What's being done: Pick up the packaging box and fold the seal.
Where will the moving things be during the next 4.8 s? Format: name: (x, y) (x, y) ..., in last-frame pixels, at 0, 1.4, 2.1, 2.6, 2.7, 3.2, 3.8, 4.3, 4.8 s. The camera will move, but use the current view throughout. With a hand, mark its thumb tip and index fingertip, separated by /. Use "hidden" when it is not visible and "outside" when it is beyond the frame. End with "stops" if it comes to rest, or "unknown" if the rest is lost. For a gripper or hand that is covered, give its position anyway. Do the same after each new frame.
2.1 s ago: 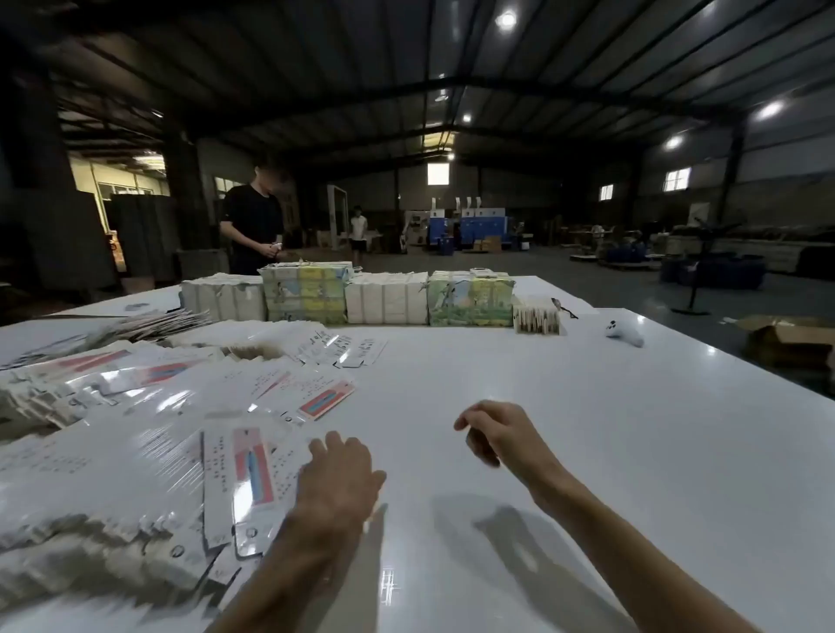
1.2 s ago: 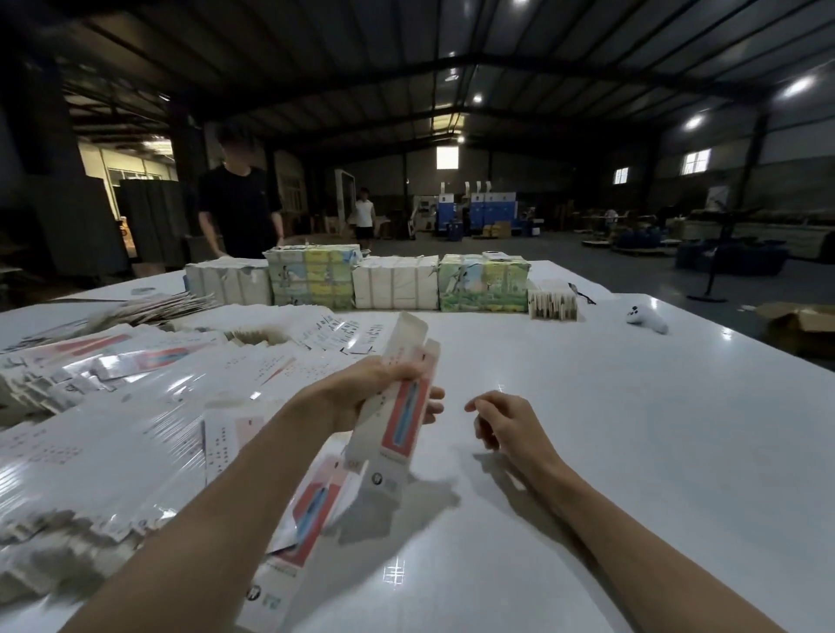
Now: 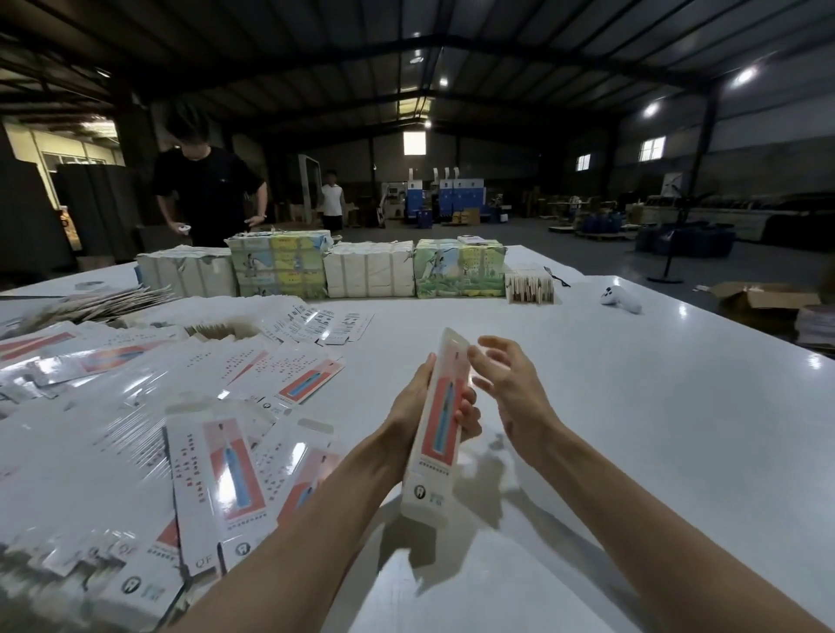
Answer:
white and pink toothbrush box: (438, 426) (466, 410) (478, 420) (466, 439) (463, 441) (466, 444) (457, 441) (469, 422) (539, 399)
left hand: (441, 358)/(468, 394) (438, 345)/(437, 318) (509, 403)/(461, 334) (508, 423)/(478, 346) (504, 422)/(476, 347) (508, 431)/(478, 346) (494, 414)/(460, 343) (467, 392)/(428, 343) (491, 398)/(505, 390)
right hand: (467, 345)/(468, 346) (469, 352)/(478, 311) (505, 333)/(478, 334) (503, 345)/(492, 338) (501, 342)/(488, 341) (497, 351)/(489, 350) (478, 358)/(474, 347) (462, 365)/(467, 344) (549, 417)/(548, 394)

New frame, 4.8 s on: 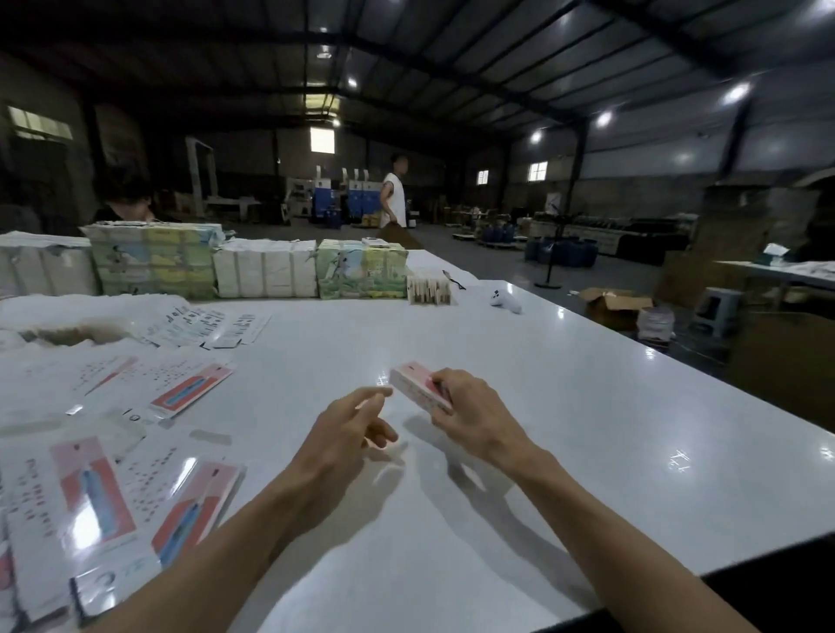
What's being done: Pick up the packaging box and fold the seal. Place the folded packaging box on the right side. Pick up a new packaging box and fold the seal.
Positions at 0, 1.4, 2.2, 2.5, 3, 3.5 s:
white and pink toothbrush box: (424, 389) (646, 403) stops
white and pink toothbrush box: (76, 512) (76, 512) (175, 433) (244, 460) (345, 400) (340, 439)
left hand: (381, 392)/(395, 383) (227, 479)/(196, 460) (224, 439)/(163, 444) (257, 391)/(220, 421) (324, 357)/(337, 369) (321, 351)/(365, 391)
right hand: (434, 406)/(434, 385) (384, 420)/(377, 426) (387, 424)/(377, 434) (387, 425)/(377, 434) (393, 361)/(384, 351) (352, 375)/(351, 371)

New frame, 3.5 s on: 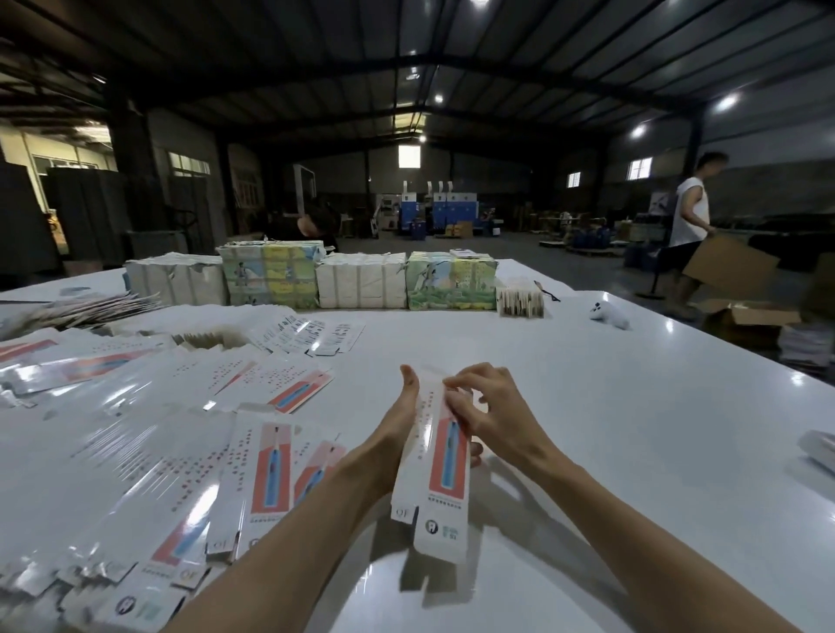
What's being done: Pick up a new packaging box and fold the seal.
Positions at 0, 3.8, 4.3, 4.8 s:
white and pink toothbrush box: (438, 459) (450, 477) (462, 444) (474, 413)
right hand: (448, 392)/(446, 387) (480, 381)/(469, 376) (475, 379)/(478, 376) (472, 428)/(477, 409)

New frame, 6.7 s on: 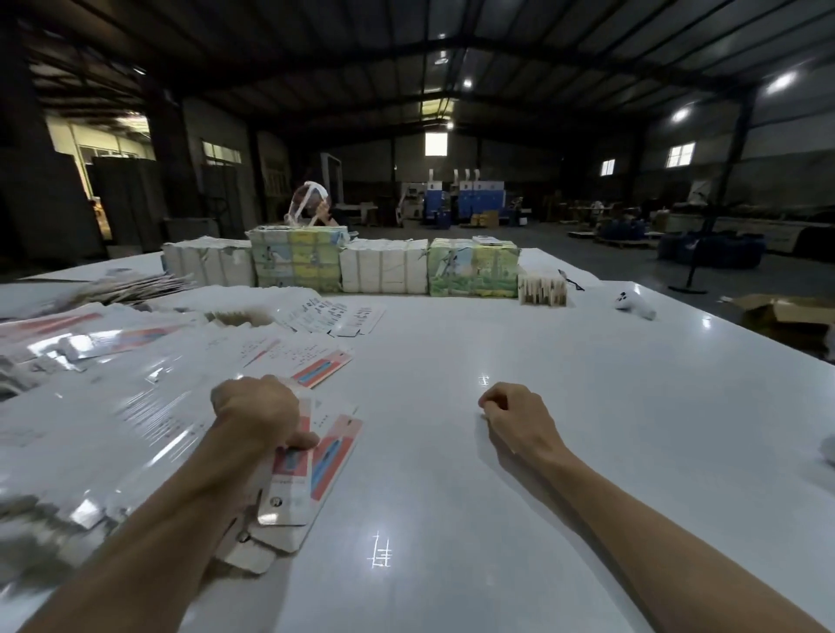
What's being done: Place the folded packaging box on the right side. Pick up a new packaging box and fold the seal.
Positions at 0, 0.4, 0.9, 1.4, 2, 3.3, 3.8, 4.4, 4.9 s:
white and pink toothbrush box: (287, 463) (283, 419) (454, 402) (472, 423) (453, 390) (467, 437) (465, 440) (461, 443) (446, 432)
left hand: (321, 439)/(267, 409) (310, 415)/(284, 405) (471, 383)/(469, 388) (461, 370)/(496, 399) (464, 363)/(481, 389) (500, 421)/(466, 367) (509, 430)/(480, 370) (513, 438)/(482, 360) (500, 427)/(473, 360)
right hand: (494, 405)/(480, 407) (492, 409)/(478, 411) (502, 382)/(491, 378) (499, 358)/(491, 361) (479, 360)/(488, 341) (478, 383)/(477, 374) (501, 367)/(488, 364) (500, 363)/(492, 367) (487, 369)/(475, 364)

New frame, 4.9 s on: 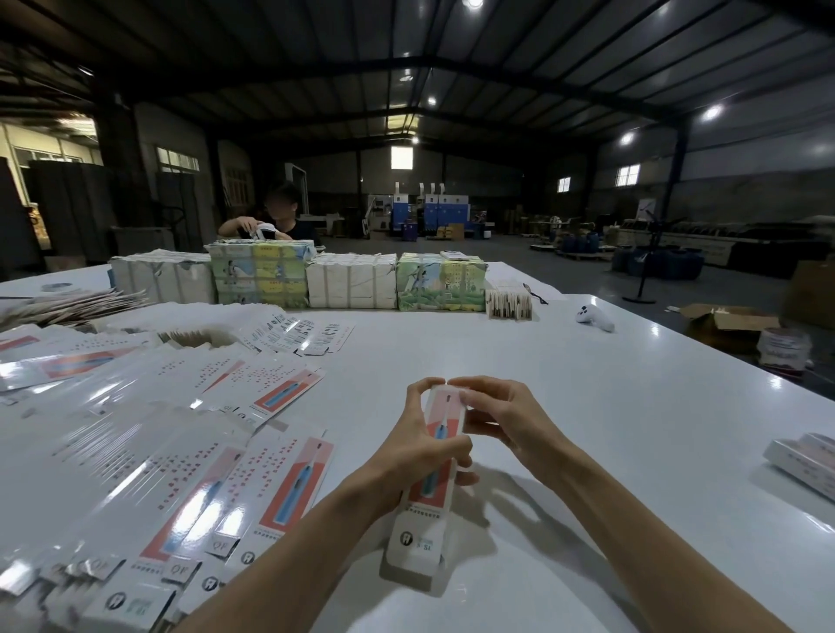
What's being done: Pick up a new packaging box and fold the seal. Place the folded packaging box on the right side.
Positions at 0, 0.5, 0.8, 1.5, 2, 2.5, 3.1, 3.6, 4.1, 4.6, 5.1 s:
white and pink toothbrush box: (429, 478) (452, 472) (450, 454) (677, 455) outside (811, 481) stops
white and pink toothbrush box: (287, 493) (287, 493) (287, 493) (287, 493) (287, 493) (287, 493) (277, 506) (367, 418) (442, 456) (435, 459) (419, 437)
left hand: (475, 449)/(447, 381) (481, 436)/(437, 384) (422, 379)/(421, 379) (471, 431)/(477, 410) (469, 447)/(494, 435) (428, 429)/(441, 431) (317, 469)/(262, 438) (389, 390)/(391, 395) (421, 384)/(458, 413) (440, 382)/(474, 429) (412, 372)/(449, 398)
right hand: (461, 390)/(449, 385) (459, 390)/(453, 381) (424, 412)/(433, 406) (678, 459)/(677, 444) outside (494, 396)/(490, 389) (478, 417)/(465, 413) (470, 413)/(458, 409) (456, 382)/(450, 374) (460, 381)/(447, 391) (434, 381)/(442, 359)

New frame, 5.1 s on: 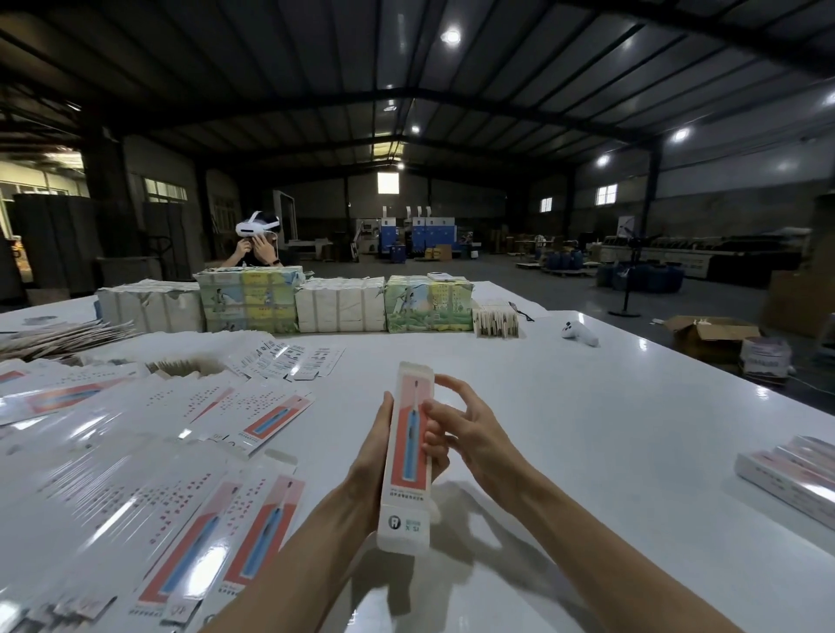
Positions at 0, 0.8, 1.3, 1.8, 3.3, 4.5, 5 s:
white and pink toothbrush box: (408, 457) (435, 457) (419, 477) (420, 488) (417, 494) (632, 460) (751, 476)
left hand: (401, 393)/(437, 417) (472, 439)/(417, 369) (462, 461)/(421, 391) (470, 472)/(435, 394) (459, 469)/(427, 395) (454, 463)/(475, 457) (450, 474)/(476, 479)
right hand: (421, 401)/(429, 379) (442, 398)/(443, 376) (429, 415)/(434, 397) (455, 396)/(444, 391) (438, 408)/(433, 396) (644, 469)/(640, 440) (739, 470)/(735, 446)

